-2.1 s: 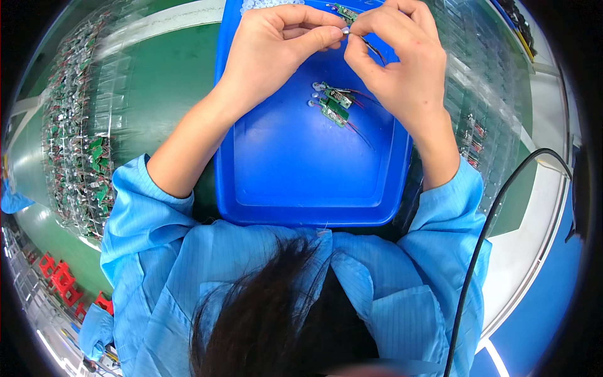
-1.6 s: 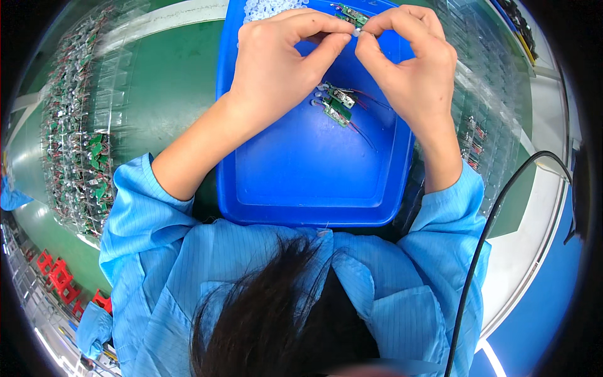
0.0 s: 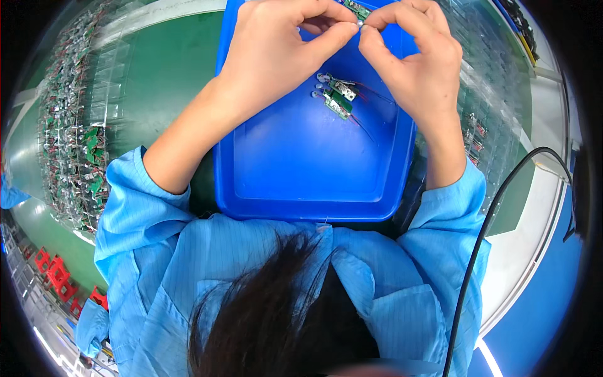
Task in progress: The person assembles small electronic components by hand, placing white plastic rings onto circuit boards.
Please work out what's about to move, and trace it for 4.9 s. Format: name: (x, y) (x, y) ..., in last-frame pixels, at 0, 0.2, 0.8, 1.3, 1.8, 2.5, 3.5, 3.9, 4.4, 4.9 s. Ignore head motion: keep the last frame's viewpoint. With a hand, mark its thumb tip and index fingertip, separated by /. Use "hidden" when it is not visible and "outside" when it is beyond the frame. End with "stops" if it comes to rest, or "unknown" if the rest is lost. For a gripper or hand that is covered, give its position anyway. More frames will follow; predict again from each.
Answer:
small green circuit board with wires: hidden (390, 50) hidden hidden (379, 43) (367, 77) stops
small green circuit board with wires: hidden hidden hidden hidden hidden hidden (381, 28) (385, 34) (390, 44) (393, 47)
white plastic ring: (360, 25) (363, 26) (358, 18) (355, 26) (355, 40) (349, 64) stops
white plastic ring: hidden hidden hidden hidden hidden hidden hidden (348, 17) (355, 22) (362, 22)
left hand: (353, 31)/(353, 21) (364, 31)/(365, 18) (358, 29)/(362, 16) (349, 33)/(353, 23) (305, 31)/(309, 19) (295, 50)/(301, 42) (345, 37)/(348, 27) (333, 20)/(344, 14) (338, 25)/(349, 23) (343, 28)/(348, 23)
right hand: (380, 39)/(394, 40) (374, 40)/(390, 43) (365, 27)/(368, 17) (361, 32)/(373, 25) (365, 44)/(368, 33) (351, 7)/(356, 4) (361, 33)/(364, 33) (370, 27)/(374, 31) (368, 33)/(375, 30) (376, 43)/(395, 46)

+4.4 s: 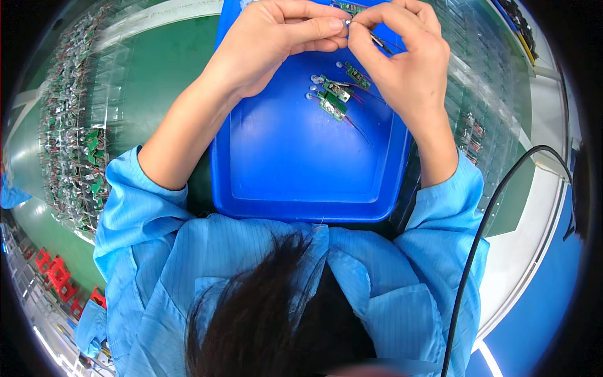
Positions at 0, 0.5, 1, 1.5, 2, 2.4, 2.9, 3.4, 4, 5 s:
small green circuit board with wires: (380, 42) (380, 45) (378, 50) (377, 53) (377, 55) (356, 70) stops
small green circuit board with wires: hidden hidden hidden hidden (350, 16) (350, 16) (352, 17) (365, 37) (380, 54) (388, 52)
white plastic ring: (345, 23) (350, 23) (347, 24) (344, 24) (351, 54) (335, 69) stops
white plastic ring: hidden hidden hidden hidden hidden hidden hidden hidden (338, 16) (358, 28)
left hand: (328, 26)/(340, 24) (334, 29)/(339, 24) (338, 26)/(344, 18) (339, 31)/(342, 20) (348, 63)/(348, 49) outside outside (329, 31)/(333, 32) (328, 24)/(336, 17) (344, 37)/(347, 28)
right hand: (357, 33)/(364, 29) (363, 42)/(381, 44) (357, 28)/(361, 18) (358, 31)/(364, 21) (366, 59)/(369, 53) (360, 21)/(362, 15) (359, 11)/(358, 2) (347, 32)/(350, 21) (361, 30)/(365, 36) (367, 41)/(380, 42)

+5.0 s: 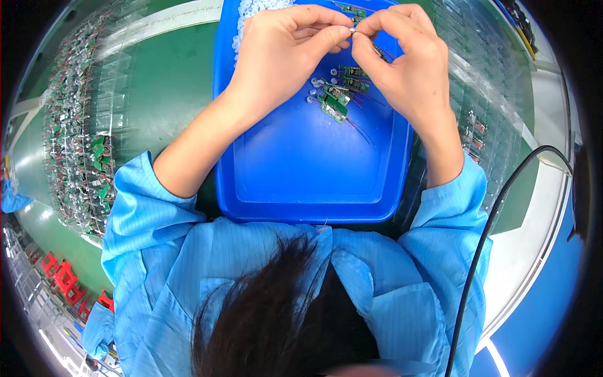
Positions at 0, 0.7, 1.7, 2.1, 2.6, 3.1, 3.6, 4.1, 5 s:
small green circuit board with wires: (380, 53) hidden (337, 96) stops
small green circuit board with wires: hidden (353, 19) (357, 21) (380, 29) (385, 37) (395, 32) (390, 39) (381, 50) (382, 39)
white plastic ring: (351, 30) (341, 33) (340, 91) (340, 91) (340, 91) (340, 91) (340, 91) (340, 91) hidden
white plastic ring: hidden hidden hidden hidden hidden (334, 22) (337, 22) (350, 26) (341, 26)
left hand: (339, 38)/(342, 29) (338, 38)/(341, 25) (296, 24)/(300, 16) (321, 32)/(320, 30) (333, 33)/(333, 32) (324, 29)/(333, 22) (327, 29)/(339, 25) (337, 32)/(344, 32) (336, 32)/(341, 20)
right hand: (360, 43)/(373, 42) (350, 37)/(357, 30) (348, 20)/(350, 14) (351, 28)/(349, 17) (345, 38)/(347, 29) (356, 31)/(361, 36) (359, 32)/(363, 31) (363, 41)/(375, 39) (352, 31)/(361, 21)

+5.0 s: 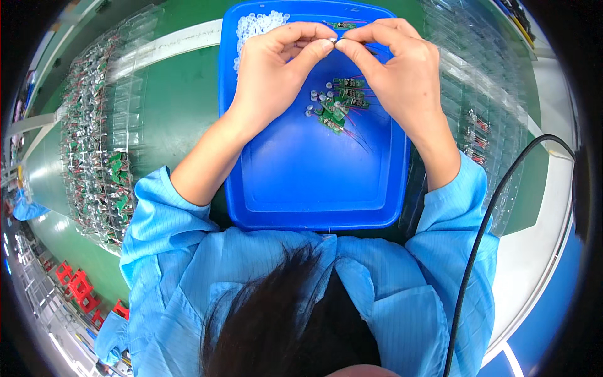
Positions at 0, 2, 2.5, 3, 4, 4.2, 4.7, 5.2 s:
small green circuit board with wires: (370, 50) (347, 98) stops
small green circuit board with wires: (343, 25) (342, 27) (348, 39) (366, 51) (376, 48) stops
left hand: (329, 46)/(333, 35) (293, 17)/(289, 15) (317, 41)/(322, 43) (338, 46)/(343, 36) (326, 52)/(330, 36) (325, 44)/(327, 33) (327, 45)/(333, 31) (335, 46)/(335, 34)
right hand: (344, 44)/(353, 34) (340, 28)/(341, 23) (342, 43)/(338, 28) (348, 45)/(353, 44) (350, 43)/(356, 40) (349, 46)/(356, 44) (347, 44)/(353, 41) (354, 48)/(357, 44)

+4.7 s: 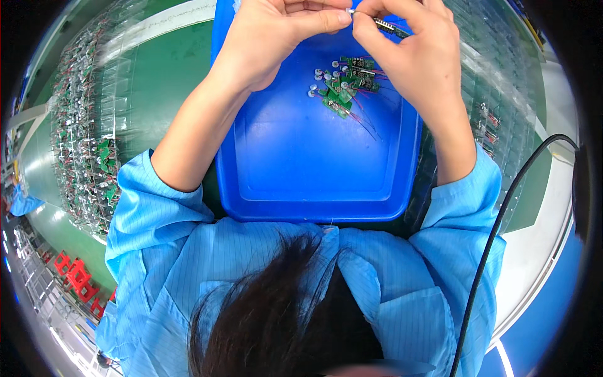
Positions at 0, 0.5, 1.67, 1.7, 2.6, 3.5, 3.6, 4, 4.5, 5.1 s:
bunch of circuit boards with white rings: (346, 86) (346, 86) (346, 86) (346, 86) (346, 86) (353, 83) (356, 82) (342, 87) (340, 104) (114, 124)
white plastic ring: (350, 11) (357, 13) (357, 22) (359, 21) (359, 15) hidden hidden hidden hidden hidden
left hand: (338, 22)/(344, 8) (346, 24)/(346, 12) (349, 26)/(349, 17) (350, 28)/(351, 19) (351, 38)/(355, 24) (328, 84)/(364, 19) (333, 86)/(376, 26) (325, 82)/(333, 65) (331, 89)/(330, 76) (109, 121)/(120, 97)
right hand: (359, 22)/(366, 20) (368, 26)/(372, 22) (364, 29)/(362, 23) (365, 29)/(362, 25) (366, 19)/(371, 18) (362, 50)/(369, 37) (379, 50)/(385, 38) (353, 83)/(355, 73) (381, 45)/(380, 42) (407, 56)/(404, 55)

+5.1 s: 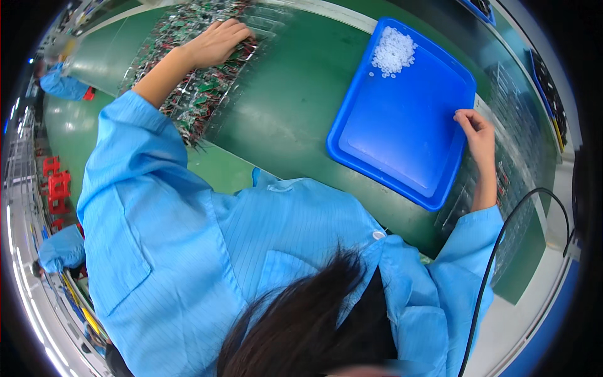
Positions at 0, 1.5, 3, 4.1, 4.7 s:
bunch of green circuit boards with wires: hidden (487, 174) (416, 165) (449, 82) (439, 71)
left hand: (228, 45)/(250, 35) (374, 128)/(389, 132) (403, 170)/(396, 169) (449, 84)/(456, 71) (394, 52)/(399, 45)
right hand: (459, 115)/(457, 114) (492, 181)/(496, 171) (433, 174)/(424, 170) (467, 87)/(470, 78) (443, 79)/(445, 75)

